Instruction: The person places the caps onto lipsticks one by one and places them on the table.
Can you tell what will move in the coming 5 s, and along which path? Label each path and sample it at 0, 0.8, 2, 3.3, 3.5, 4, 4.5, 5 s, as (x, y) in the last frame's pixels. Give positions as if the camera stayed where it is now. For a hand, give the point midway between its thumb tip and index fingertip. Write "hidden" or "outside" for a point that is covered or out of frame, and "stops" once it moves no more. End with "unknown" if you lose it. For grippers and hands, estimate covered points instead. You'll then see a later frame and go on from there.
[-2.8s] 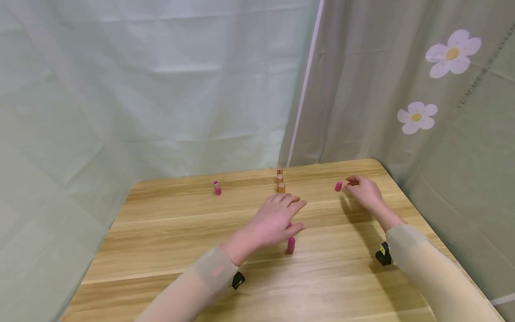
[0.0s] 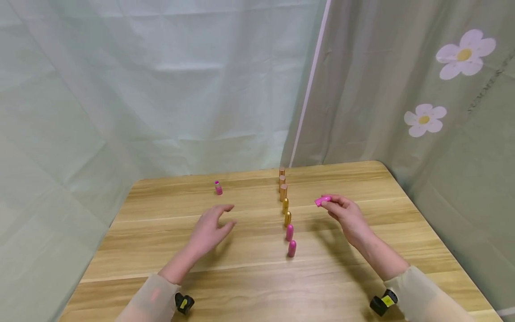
pink lipstick cap: (323, 200) (323, 202) (322, 203) (300, 212) (297, 213) (291, 216) stops
pink lipstick tube: (218, 188) (218, 187) (223, 187) (270, 215) (274, 216) (276, 218) (278, 220) (278, 225)
left hand: (225, 213) (208, 189) (213, 190) (260, 219) (265, 220) (269, 222) (272, 223) (273, 228)
right hand: (312, 201) (313, 203) (312, 203) (292, 211) (289, 213) (285, 215) stops

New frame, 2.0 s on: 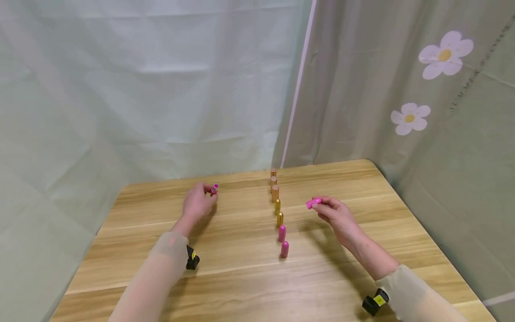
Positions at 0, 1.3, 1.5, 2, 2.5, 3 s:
pink lipstick cap: (313, 203) (291, 212) (289, 213) (283, 217) stops
pink lipstick tube: (214, 190) (261, 216) (266, 217) (268, 219) (269, 221) (270, 226)
left hand: (205, 193) (252, 221) (257, 222) (261, 223) (264, 224) (265, 229)
right hand: (304, 203) (284, 212) (281, 214) (277, 216) stops

